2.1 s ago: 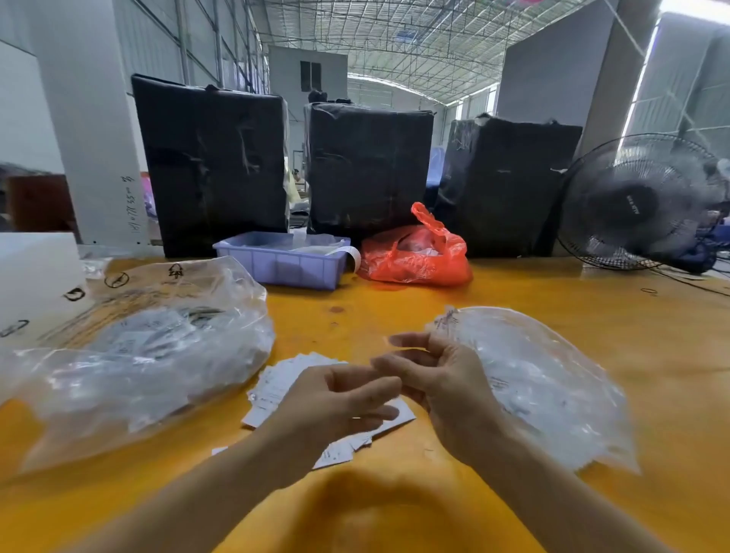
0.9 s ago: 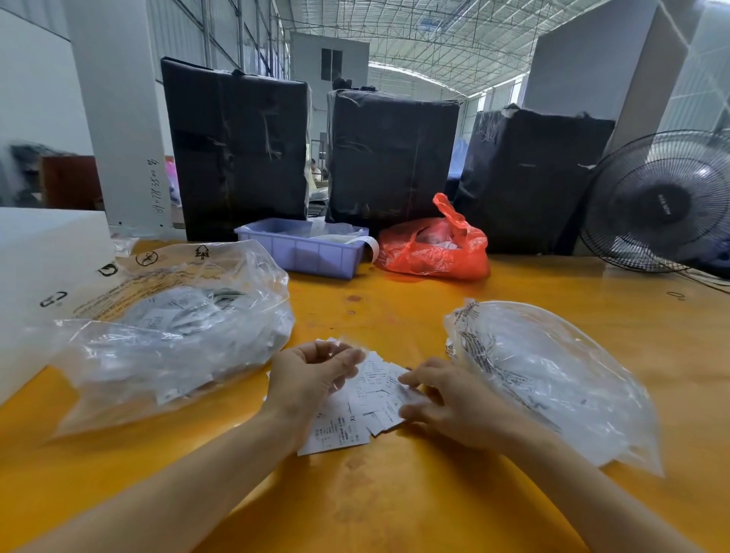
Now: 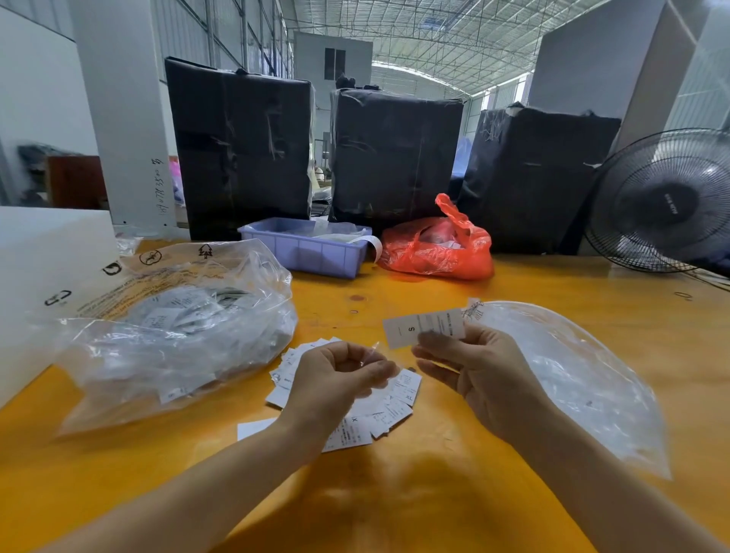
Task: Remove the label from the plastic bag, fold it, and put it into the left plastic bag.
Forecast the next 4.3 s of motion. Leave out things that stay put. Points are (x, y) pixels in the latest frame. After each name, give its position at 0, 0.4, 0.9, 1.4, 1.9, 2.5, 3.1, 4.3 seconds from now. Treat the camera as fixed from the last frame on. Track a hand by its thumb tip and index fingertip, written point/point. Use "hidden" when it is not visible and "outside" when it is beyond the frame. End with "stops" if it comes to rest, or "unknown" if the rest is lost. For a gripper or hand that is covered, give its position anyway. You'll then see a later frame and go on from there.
white paper size label (S): (423, 328) (424, 333) (431, 326) (415, 344) (417, 349) (425, 336) (417, 353) (377, 404)
left hand: (397, 369)/(385, 366) (391, 364)/(384, 361) (386, 361)/(382, 361) (390, 364)/(384, 353) (389, 363)/(386, 353) (386, 361)/(381, 350) (380, 359)/(377, 350) (385, 363)/(390, 371)
right hand: (422, 340)/(419, 330) (416, 339)/(423, 335) (423, 331)/(431, 327) (407, 346)/(421, 351) (412, 350)/(417, 349) (418, 338)/(431, 340) (408, 361)/(417, 352) (391, 372)/(391, 369)

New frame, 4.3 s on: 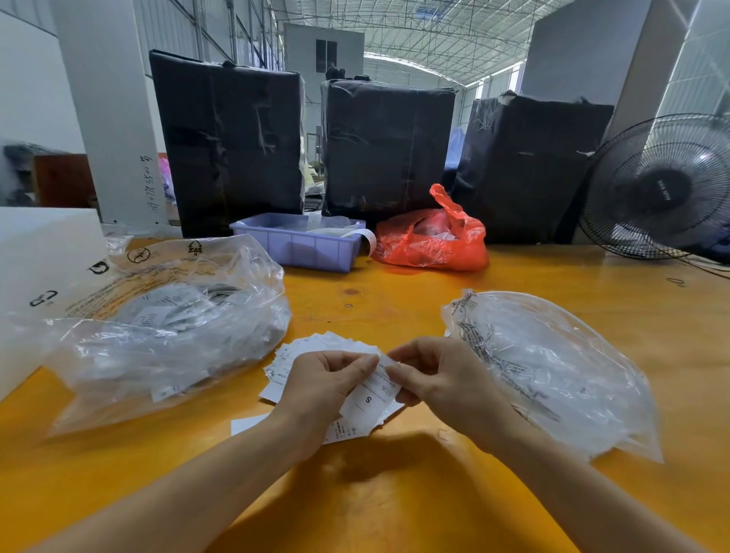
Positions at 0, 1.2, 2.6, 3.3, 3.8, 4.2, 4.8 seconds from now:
white paper size label (S): (371, 397) (413, 333) (399, 371) (421, 345) (413, 358) (401, 379) (374, 372)
left hand: (378, 355)/(384, 363) (374, 353)/(370, 341) (377, 359)/(379, 355) (382, 360)/(376, 347) (382, 364)/(379, 350) (386, 373)/(384, 361) (379, 356)/(380, 355)
right hand: (385, 365)/(384, 362) (415, 345)/(417, 345) (390, 362)/(401, 375) (409, 336)/(415, 342) (397, 354)/(405, 354) (390, 382)/(398, 361) (390, 362)/(387, 339)

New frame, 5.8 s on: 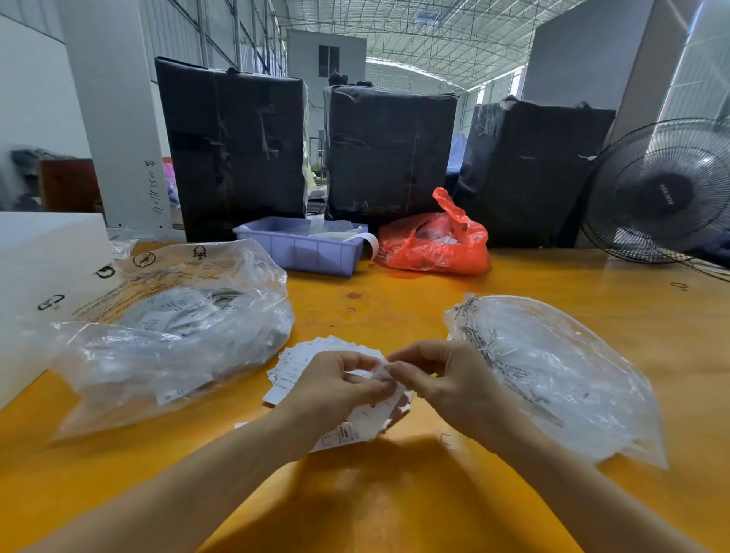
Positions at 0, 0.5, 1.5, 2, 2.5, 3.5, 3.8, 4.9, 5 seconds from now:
white paper size label (S): (374, 408) (388, 379) hidden hidden hidden hidden hidden hidden hidden
left hand: (395, 384)/(392, 367) (382, 339)/(390, 363) (156, 305)/(143, 300) (267, 295)/(260, 259) (353, 388)/(368, 368) (383, 351)/(388, 362) (385, 348)/(381, 358) (306, 321)/(303, 311) (312, 322)/(310, 315)
right hand: (387, 365)/(383, 364) (400, 364)/(404, 344) (502, 356)/(520, 331) (514, 340)/(530, 360) (534, 306)/(527, 310) (424, 312)/(397, 357) (388, 358)/(387, 374) (333, 413)/(339, 364) (340, 411)/(345, 365)

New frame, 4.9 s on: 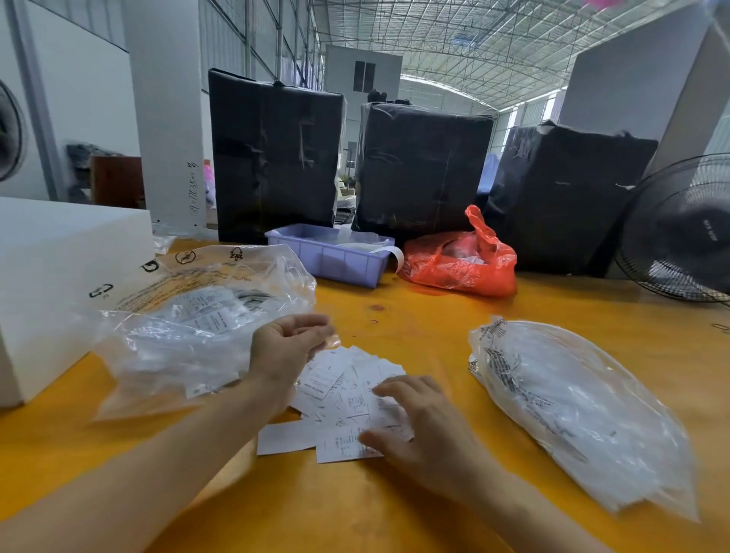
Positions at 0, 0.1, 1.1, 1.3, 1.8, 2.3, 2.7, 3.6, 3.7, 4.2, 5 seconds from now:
white paper size label (XL): (348, 442) (348, 442) (374, 406) (424, 384) (448, 365) (462, 351) (448, 362) (444, 365) (442, 366) (449, 365) (424, 395)
left hand: (333, 329)/(331, 319) (339, 331)/(338, 324) (360, 351)/(358, 352) (368, 352)/(372, 364) (400, 372)/(395, 373) (411, 381)/(407, 376) (410, 381)/(410, 380) (416, 376)/(417, 381) (413, 376)/(416, 381) (412, 375)/(411, 378) (413, 387)/(409, 390)
right hand: (355, 424)/(363, 375) (362, 423)/(369, 377) (389, 414)/(388, 408) (430, 395)/(433, 399) (438, 385)/(432, 364) (442, 360)/(441, 350) (426, 370)/(428, 361) (421, 370)/(426, 363) (421, 373)/(426, 368) (426, 372)/(440, 377) (421, 409)/(408, 395)

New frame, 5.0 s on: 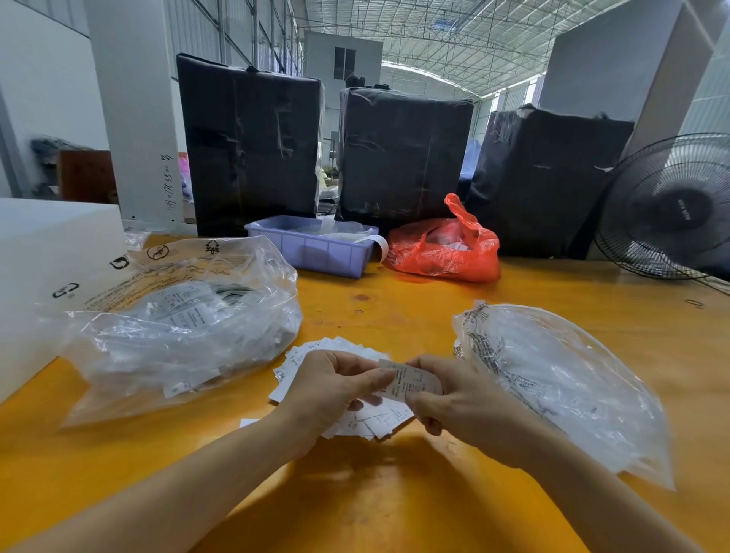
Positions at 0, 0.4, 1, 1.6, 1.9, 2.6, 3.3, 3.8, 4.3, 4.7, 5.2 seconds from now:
white paper size label (XL): (408, 382) (387, 380) (384, 379) (379, 395) (377, 398) (404, 360) hidden hidden hidden hidden hidden
left hand: (396, 375)/(393, 378) (394, 372)/(395, 379) (384, 340)/(396, 370) (399, 390)/(395, 360) (397, 374)/(380, 341) (385, 369)/(384, 368) unknown
right hand: (405, 397)/(392, 383) (409, 364)/(391, 372) (405, 363)/(402, 360) (401, 364)/(395, 361) (394, 363)/(391, 370) (420, 350)/(422, 345) (519, 374)/(529, 357) (540, 333)/(545, 343) (521, 390)/(525, 375) (529, 354)/(535, 337) (546, 341)/(533, 317)

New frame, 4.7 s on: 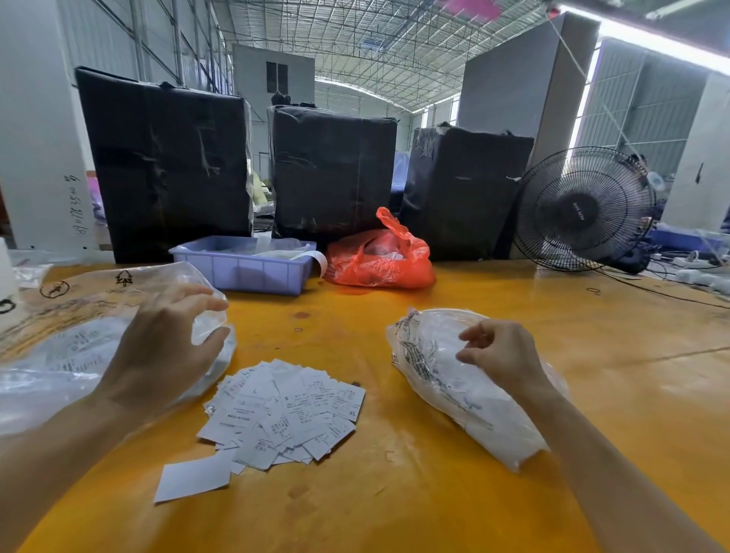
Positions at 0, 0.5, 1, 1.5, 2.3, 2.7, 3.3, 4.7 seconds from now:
left hand: (221, 338)/(221, 308) (259, 358)/(263, 326) (274, 382)/(282, 350) (356, 384)/(348, 367) (333, 419)/(322, 399) (330, 376)/(337, 384) (267, 357)/(256, 350) (322, 393)/(313, 378)
right hand: (457, 355)/(461, 338) (470, 340)/(457, 319) (471, 372)/(450, 351) (402, 327)/(388, 301) (335, 375)/(332, 381) (341, 366)/(337, 368) (349, 379)/(340, 377) (349, 357)/(354, 355)

